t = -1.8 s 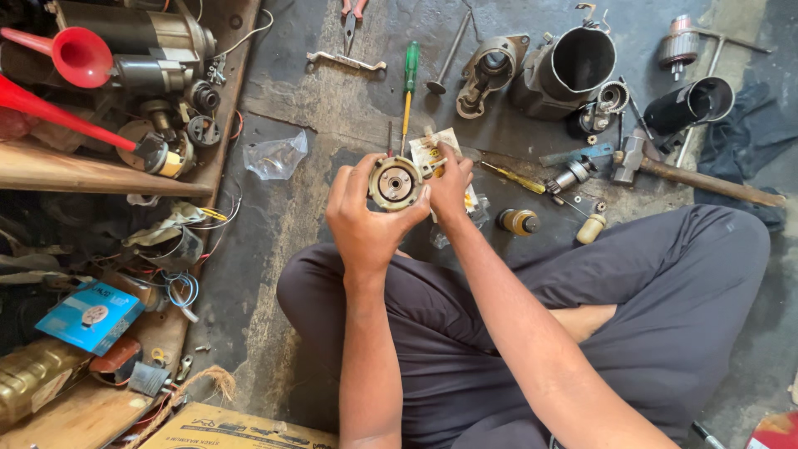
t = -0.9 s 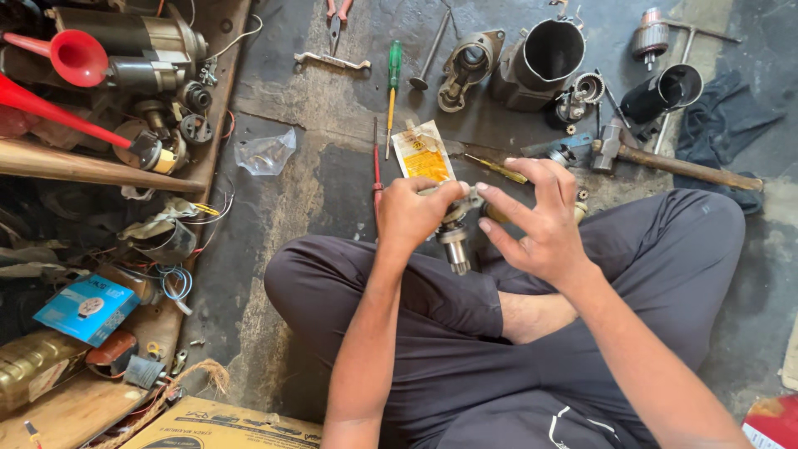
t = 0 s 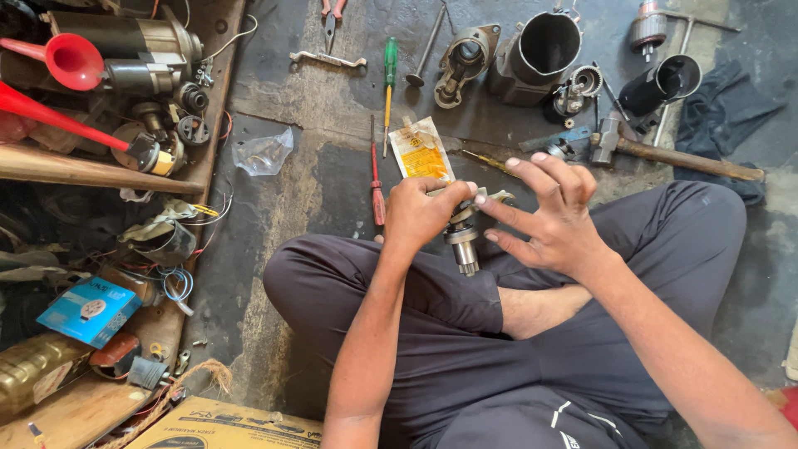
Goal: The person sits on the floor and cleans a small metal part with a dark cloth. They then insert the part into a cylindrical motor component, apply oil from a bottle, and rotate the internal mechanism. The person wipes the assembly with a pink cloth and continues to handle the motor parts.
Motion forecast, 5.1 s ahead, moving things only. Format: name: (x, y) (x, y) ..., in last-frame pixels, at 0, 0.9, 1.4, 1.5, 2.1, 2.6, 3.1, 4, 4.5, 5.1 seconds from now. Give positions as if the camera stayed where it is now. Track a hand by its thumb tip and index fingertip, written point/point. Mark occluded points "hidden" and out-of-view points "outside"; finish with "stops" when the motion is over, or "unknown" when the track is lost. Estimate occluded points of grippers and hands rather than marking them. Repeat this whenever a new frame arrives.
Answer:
starter pinion gear assembly: (461, 227) (506, 220) (541, 219) (535, 217) (534, 212) (539, 214) (537, 211) (504, 222) (381, 170) (389, 173)
dark cloth: (723, 125) (723, 125) (723, 125) (723, 125) (723, 125) (723, 125) (723, 125) (741, 108) (700, 133) (731, 113)
left hand: (466, 185)/(456, 191) (518, 249)/(518, 196) (532, 250)/(554, 235) (530, 250)/(550, 233) (529, 246)/(555, 234) (531, 244)/(564, 237) (531, 242)/(560, 236) (521, 236)/(500, 191) (416, 169)/(364, 142) (422, 171)/(372, 144)
right hand: (489, 233)/(484, 202) (625, 246)/(594, 195) (584, 289)/(596, 230) (570, 287)/(587, 235) (580, 280)/(596, 232) (579, 273)/(595, 243) (578, 279)/(592, 223) (685, 130)/(735, 104) (696, 121)/(713, 120) (507, 227)/(500, 190)

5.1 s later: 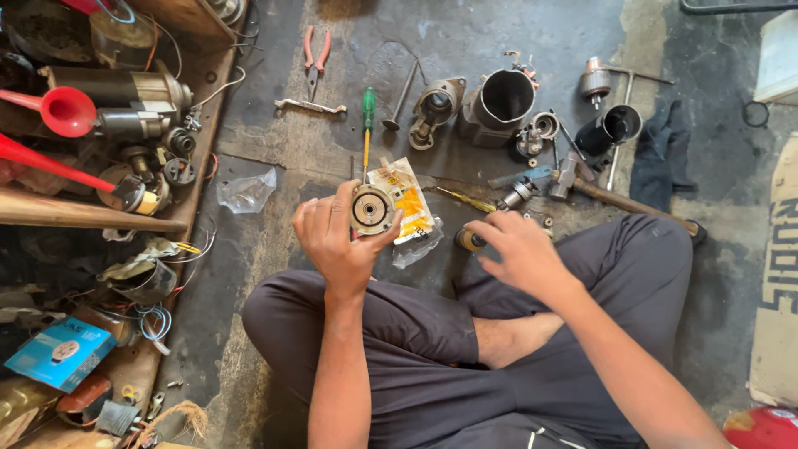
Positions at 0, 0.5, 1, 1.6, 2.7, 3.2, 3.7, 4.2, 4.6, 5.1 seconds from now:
starter pinion gear assembly: (370, 210) (377, 207) (381, 207) (381, 207) (359, 203) (363, 200) (391, 212) (371, 204) (423, 209) (518, 207)
yellow oil bottle with black cap: (470, 237) (669, 145) (692, 83) (679, 92) stops
large cylindrical motor casing: (499, 107) (499, 107) (499, 107) (499, 107) (499, 107) (486, 156) (475, 233) stops
cast metal starter nose housing: (435, 111) (435, 111) (435, 111) (435, 111) (435, 111) (435, 111) (431, 118) (494, 118) (485, 217) (502, 234)
left hand: (401, 208)/(355, 184) (407, 208)/(361, 183) (412, 212)/(365, 184) (411, 209)/(364, 185) (389, 200)/(338, 181) (391, 198)/(345, 180) (421, 216)/(377, 191) (402, 203)/(353, 185) (454, 223)/(416, 182) (524, 243)/(532, 181)
right hand: (482, 259)/(474, 224) (679, 154)/(701, 141) (706, 85)/(720, 76) (495, 200)/(490, 177) (442, 171)/(452, 140) (474, 173)/(503, 106) (466, 127)/(449, 82) (488, 153)/(530, 59) (493, 241)/(536, 159) (571, 214)/(576, 186)

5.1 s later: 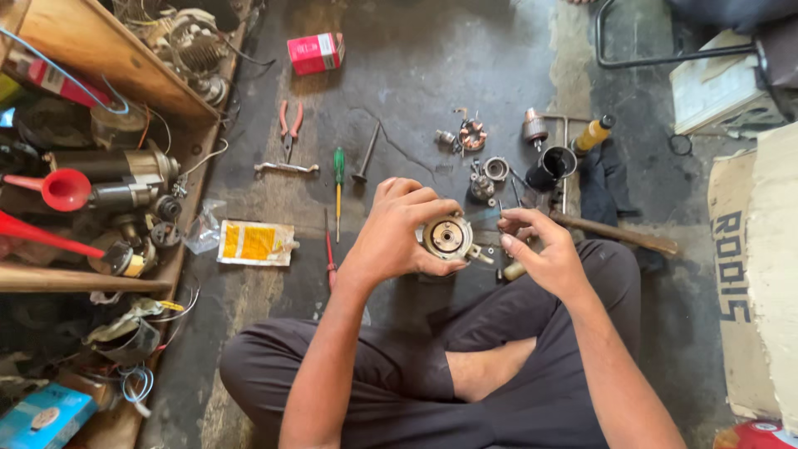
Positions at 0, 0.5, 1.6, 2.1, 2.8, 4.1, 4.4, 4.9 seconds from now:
dark cloth: (603, 187) (603, 187) (603, 187) (603, 187) (603, 187) (652, 208) (548, 238) (547, 277)
cast metal starter nose housing: (436, 262) (427, 245) (418, 251) (417, 248) (417, 245) (430, 245) stops
left hand: (456, 267)/(454, 214) (437, 268)/(425, 175) (409, 280)/(408, 233) (412, 276)/(408, 231) (412, 267)/(410, 219) (497, 246)/(496, 216) (561, 257)/(579, 251) (545, 263)/(555, 269)
right hand: (507, 242)/(506, 218) (486, 245)/(445, 206) (432, 267)/(424, 212) (437, 262)/(427, 207) (438, 264)/(427, 207) (674, 186)/(672, 188) (568, 293)/(586, 260) (546, 308)/(547, 282)

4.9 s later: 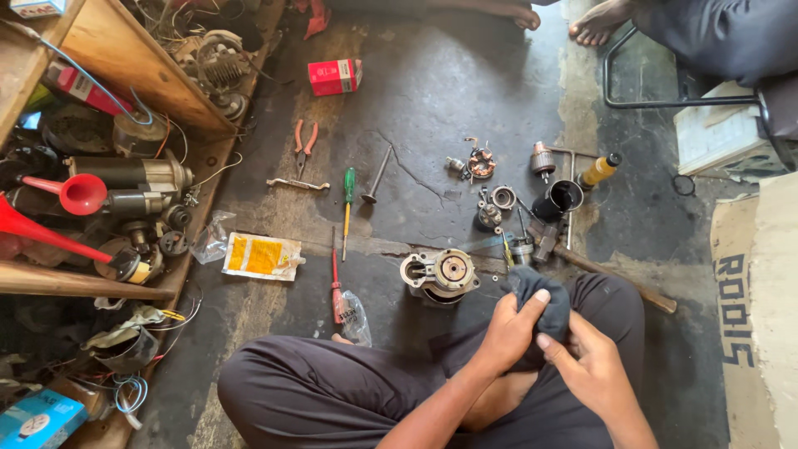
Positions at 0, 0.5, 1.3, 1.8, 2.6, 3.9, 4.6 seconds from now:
dark cloth: (544, 309) (555, 311) (573, 302) (670, 228) (626, 208) stops
pink cloth: (314, 15) (314, 15) (314, 15) (314, 15) (314, 15) (523, 308) (536, 298)
left hand: (543, 295)/(553, 302) (555, 312)/(556, 296) (556, 316)/(570, 298) (512, 311)/(533, 282) (309, 216)/(322, 200) (530, 292)/(531, 269) (551, 347)/(567, 306)
right hand: (543, 341)/(544, 315) (566, 342)/(580, 323) (568, 326)/(584, 299) (668, 271)/(715, 239) (489, 110)/(474, 109) (560, 334)/(577, 333) (563, 335)/(570, 325)

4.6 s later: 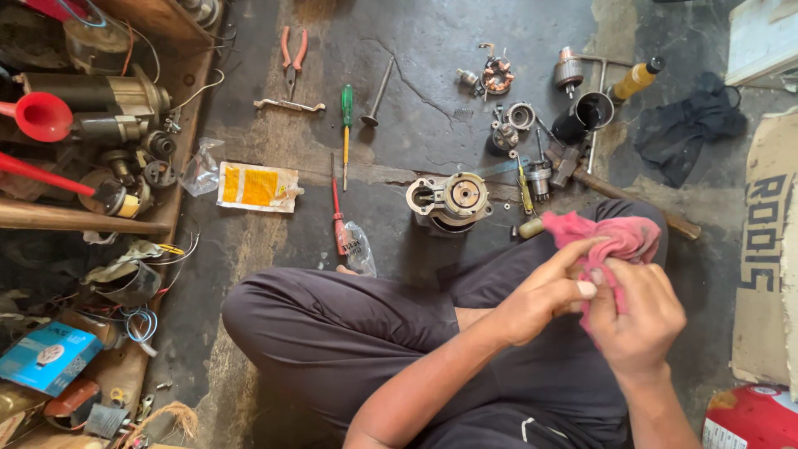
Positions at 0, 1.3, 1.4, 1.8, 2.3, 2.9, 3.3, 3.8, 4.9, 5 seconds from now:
cast metal starter nose housing: (446, 200) (446, 200) (446, 200) (446, 200) (446, 200) (446, 200) (439, 209) (442, 222) stops
pink cloth: (605, 247) (627, 257) (615, 251) (545, 315) (498, 292) (384, 265) (376, 220) (381, 221) (391, 205) (388, 206)
small black rubber piece: hidden hidden hidden hidden hidden (536, 189) (470, 204) (442, 217) (439, 225) (438, 226)
left hand: (586, 288)/(607, 243) (586, 308)/(605, 270) (558, 283)/(556, 245) (515, 317)/(526, 325) (490, 338)/(485, 312) (421, 240)/(398, 226) (437, 237)/(420, 195) (421, 205)/(421, 202) (438, 213)/(428, 214) (439, 214)/(429, 212)
right hand: (600, 275)/(611, 265) (598, 293)/(615, 243) (567, 314)/(557, 286) (537, 352)/(537, 346) (575, 148)/(591, 140) (549, 202)/(540, 181) (477, 215)/(478, 197) (444, 229)/(455, 219) stops

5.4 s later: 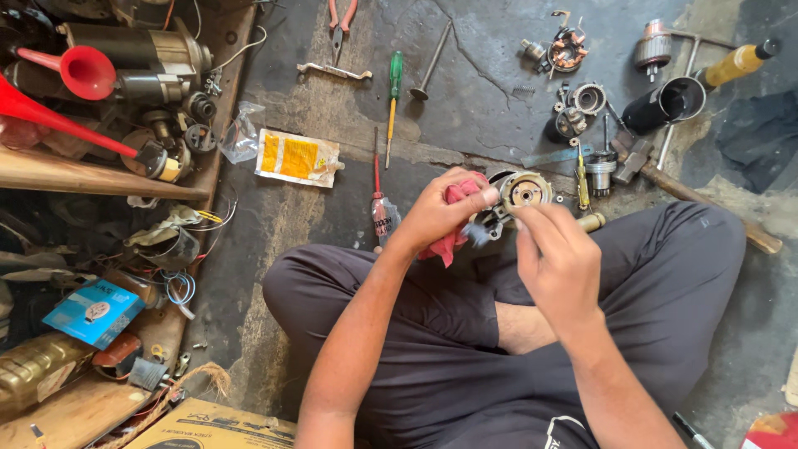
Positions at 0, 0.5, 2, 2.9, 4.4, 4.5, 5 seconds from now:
starter pinion gear assembly: (526, 193) (527, 196) (522, 187) (522, 184) (523, 197) (521, 196) (548, 197)
cast metal starter nose housing: (501, 212) (505, 213) (494, 213) (493, 219) (498, 218) (496, 217) (528, 206)
pink cloth: (454, 215) (456, 213) (450, 217) (453, 219) (457, 218) (459, 211) (492, 254)
small black rubber piece: (476, 233) hidden (508, 214) (503, 210) (502, 217) hidden hidden
left hand: (492, 201)/(485, 198) (492, 205)/(486, 196) (487, 208)/(488, 198) (487, 204)/(487, 197) (491, 206)/(485, 197) (492, 207)/(488, 194) (555, 321)/(546, 231)
right hand: (518, 224)/(517, 209) (502, 281)/(499, 267) (521, 226)/(513, 202) (521, 230)/(512, 209) (539, 231)/(523, 208) (536, 242)/(518, 217) (531, 318)/(562, 255)

